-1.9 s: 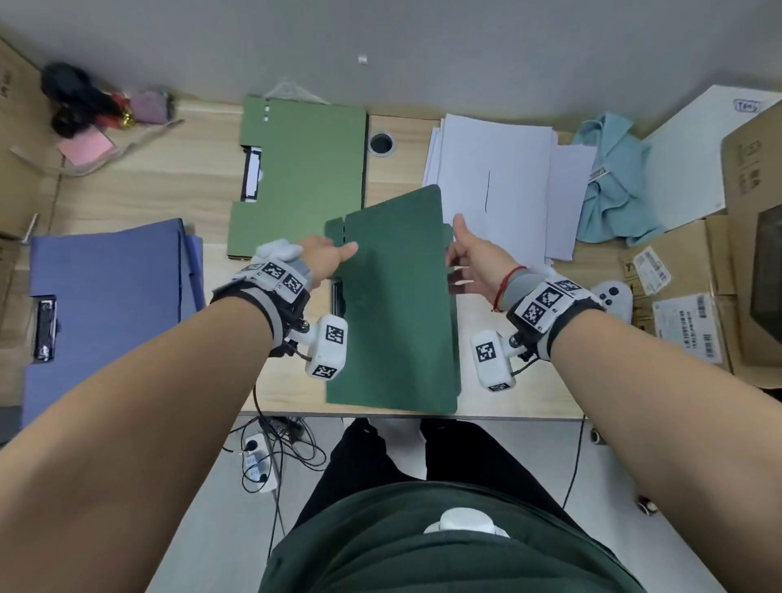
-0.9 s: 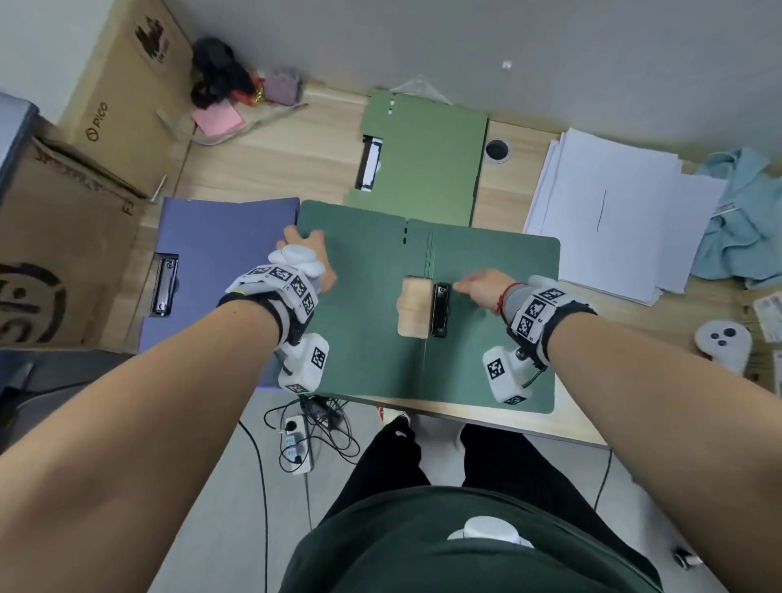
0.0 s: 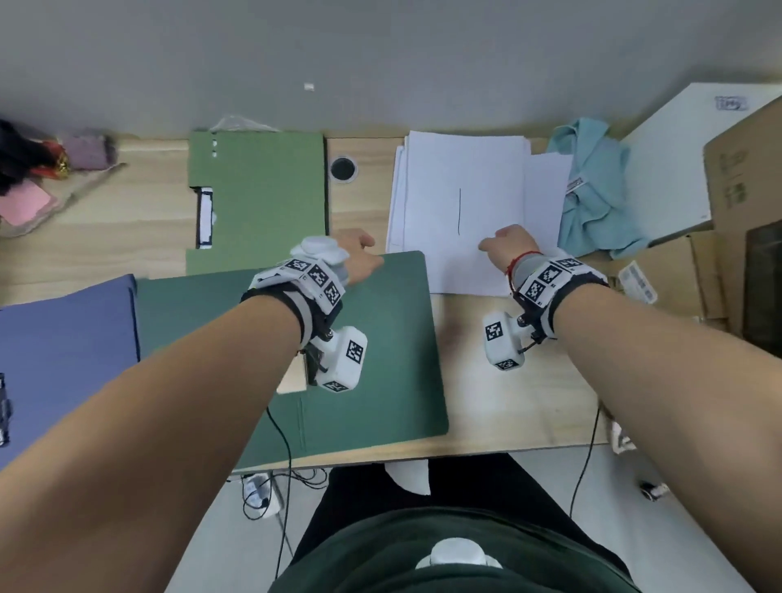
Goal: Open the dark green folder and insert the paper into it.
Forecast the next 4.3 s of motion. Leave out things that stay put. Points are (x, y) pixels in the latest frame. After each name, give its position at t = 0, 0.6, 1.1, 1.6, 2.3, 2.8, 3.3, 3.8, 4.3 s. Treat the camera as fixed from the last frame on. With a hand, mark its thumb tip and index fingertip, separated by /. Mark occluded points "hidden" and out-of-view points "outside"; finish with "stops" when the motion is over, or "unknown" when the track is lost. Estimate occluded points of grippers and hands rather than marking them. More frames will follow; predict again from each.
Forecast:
white paper sheaf with a black line: (463, 213) (460, 209) (436, 167) (327, 176) (332, 243) (346, 249) (348, 246) (347, 274) (391, 334)
left hand: (382, 260)/(372, 242) (426, 270)/(415, 244) (401, 235)/(368, 200) (294, 219)/(270, 207) (276, 248)/(258, 219) (290, 260)/(272, 243) (293, 271)/(277, 255) (300, 264)/(289, 273) (320, 346)/(303, 343)
right hand: (483, 248)/(496, 245) (495, 237)/(505, 233) (493, 196)/(488, 194) (414, 230)/(409, 216) (380, 258)/(383, 229) (390, 267)/(389, 240) (391, 257)/(399, 238) (365, 277)/(402, 268) (410, 330)/(449, 319)

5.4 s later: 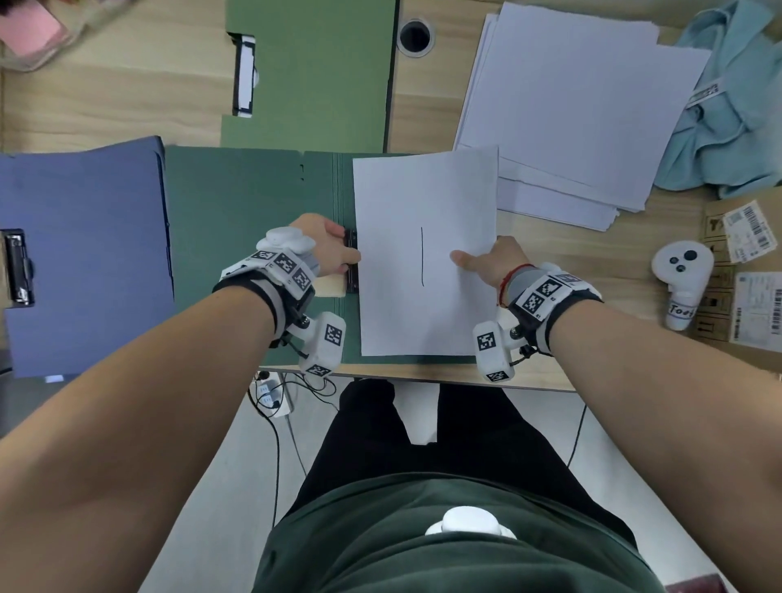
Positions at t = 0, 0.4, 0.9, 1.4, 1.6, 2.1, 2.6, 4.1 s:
dark green folder: (332, 257) (332, 257) (332, 257) (332, 257) (332, 257) (332, 257) (321, 267) (335, 295)
left hand: (363, 257)/(351, 240) (366, 255)/(351, 241) (375, 253)/(353, 241) (365, 252)/(346, 241) (364, 255)/(346, 244) (307, 240)/(265, 224) (230, 272)/(161, 254) (314, 86)/(306, 151)
right hand: (450, 249)/(485, 250) (445, 256)/(475, 258) (447, 252)/(483, 252) (445, 255)/(484, 252) (453, 265)/(479, 271) (444, 241)/(458, 238) (348, 255)/(361, 224) (355, 161)/(355, 208)

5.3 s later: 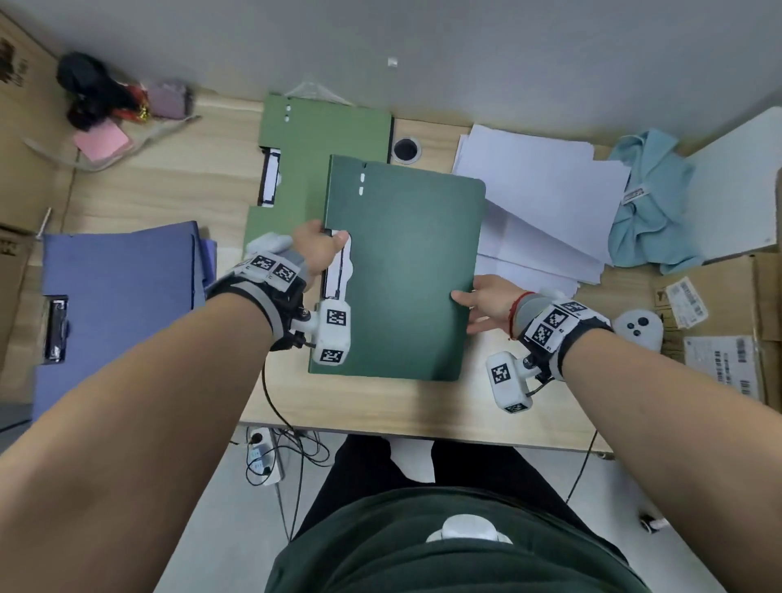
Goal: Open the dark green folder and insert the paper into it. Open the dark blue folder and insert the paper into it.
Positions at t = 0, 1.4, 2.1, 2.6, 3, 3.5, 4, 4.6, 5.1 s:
dark green folder: (401, 269) (331, 182) stops
dark blue folder: (120, 312) (120, 312) (120, 312) (154, 318) (195, 316) (242, 347) (243, 345) (391, 287) (450, 323)
blue and violet folder stack: hidden hidden hidden hidden (198, 412) (203, 360) (201, 388) (220, 357) (220, 357)
left hand: (344, 235)/(340, 238) (254, 226)/(254, 223) (213, 235)/(216, 231) (106, 319)/(32, 334) (157, 339)/(106, 361) (204, 366)/(164, 399) (179, 306)/(134, 342) (339, 266)/(313, 276) (410, 306)/(390, 306)
right hand: (451, 296)/(450, 293) (373, 211)/(397, 191) (305, 215)/(315, 218) (213, 315)/(234, 306) (216, 319)/(225, 314) (269, 321)/(278, 316) (276, 316)/(285, 323) (461, 285)/(449, 289) (503, 325)/(503, 326)

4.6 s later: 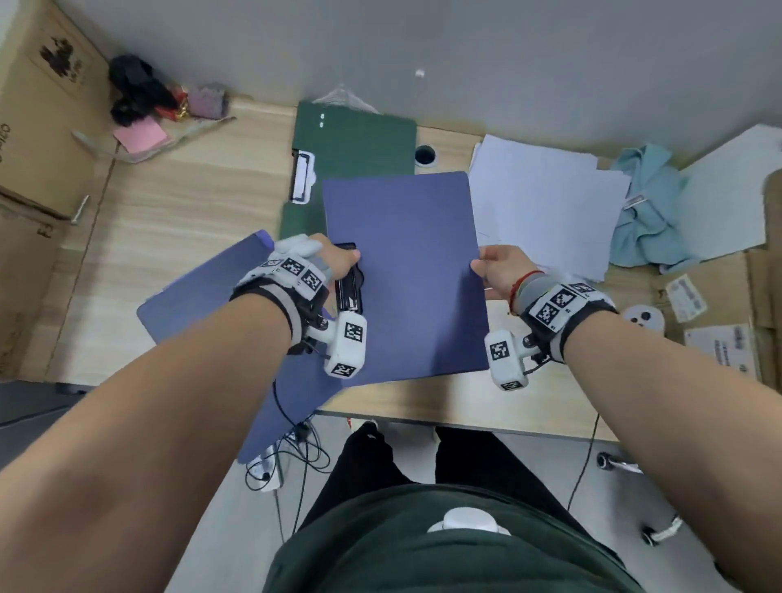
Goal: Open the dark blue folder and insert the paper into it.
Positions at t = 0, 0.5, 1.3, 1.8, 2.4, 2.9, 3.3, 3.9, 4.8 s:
dark blue folder: (407, 276) (454, 315) (413, 322) (407, 320) (400, 388) stops
blank white paper sheaf: (546, 208) (546, 208) (546, 208) (546, 208) (546, 208) (546, 208) (532, 199) (493, 149) (440, 286)
left hand: (362, 250)/(335, 262) (426, 293)/(406, 294) (390, 207)/(371, 194) (310, 272)/(286, 240) (469, 240)/(454, 236) (503, 235)/(490, 231) (504, 220)/(496, 225) (449, 162)/(449, 157) (422, 227)/(405, 228)
right hand: (476, 270)/(465, 274) (514, 311)/(513, 315) (417, 240)/(402, 253) (422, 299)/(424, 303) (514, 249)/(514, 246) (535, 249)/(527, 242) (541, 247)/(528, 243) (534, 238)/(526, 230) (500, 255)/(500, 256)

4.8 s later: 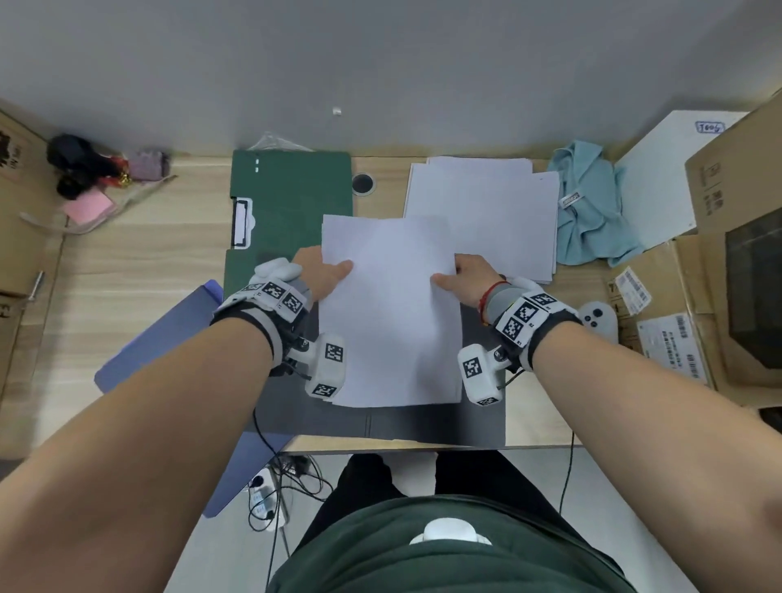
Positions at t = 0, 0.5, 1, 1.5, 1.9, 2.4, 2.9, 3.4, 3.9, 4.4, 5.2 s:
blank white paper sheaf: (391, 311) (398, 303) (403, 307) (407, 301) (408, 277) (387, 205) (331, 273) (410, 250) (402, 260) (430, 220) (435, 238)
left hand: (352, 261)/(340, 262) (364, 251)/(352, 254) (363, 258)/(363, 263) (367, 255)/(366, 262) (365, 232)/(368, 239) (325, 181)/(330, 195) (291, 220)/(294, 246) (340, 202)/(351, 230) (337, 218)/(335, 237) (408, 187)/(381, 177) (407, 226)/(388, 201)
right hand: (436, 276)/(436, 277) (475, 238)/(483, 208) (473, 222)/(487, 179) (471, 220)/(499, 185) (475, 176)/(480, 169) (480, 129)/(478, 134) (494, 162)/(488, 168) (472, 231)/(467, 228) (453, 215)/(448, 236) (466, 222)/(470, 206) (496, 176)/(494, 192)

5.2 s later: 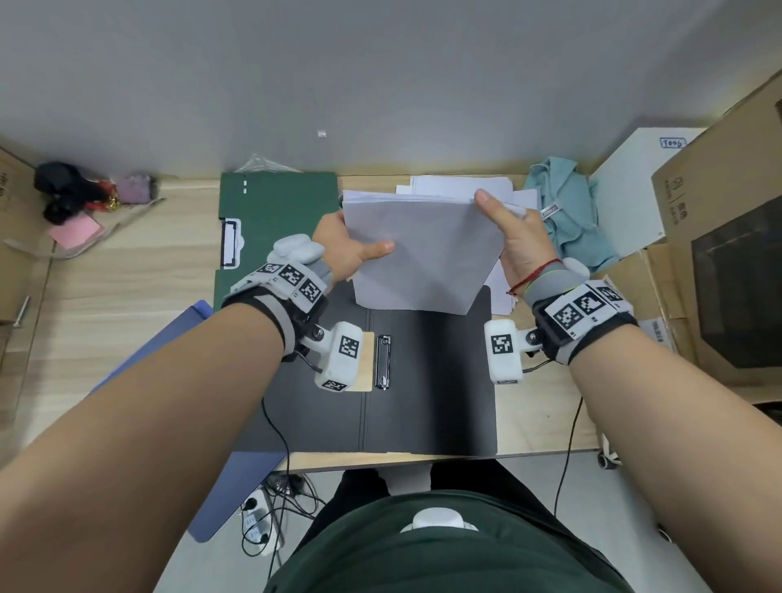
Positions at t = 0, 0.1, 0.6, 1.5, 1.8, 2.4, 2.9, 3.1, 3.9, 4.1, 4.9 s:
blank white paper sheaf: (419, 253) (420, 254) (430, 262) (404, 292) (440, 329) (447, 359) (445, 357) (447, 357) (435, 357) stops
left hand: (392, 243)/(373, 220) (388, 249)/(370, 226) (367, 265)/(364, 257) (355, 278)/(347, 269) (363, 358)/(366, 349) (396, 362)/(377, 353) (391, 362)/(376, 357) (391, 358)/(379, 359) (376, 362)/(381, 354) (386, 363)/(384, 353) (393, 361)/(377, 356)
right hand: (474, 195)/(473, 209) (476, 196)/(474, 215) (458, 271)/(462, 254) (430, 309)/(434, 301) (464, 333)/(484, 336) (472, 366)/(485, 369) (472, 363)/(483, 367) (474, 364)/(483, 365) (457, 362)/(476, 369) stops

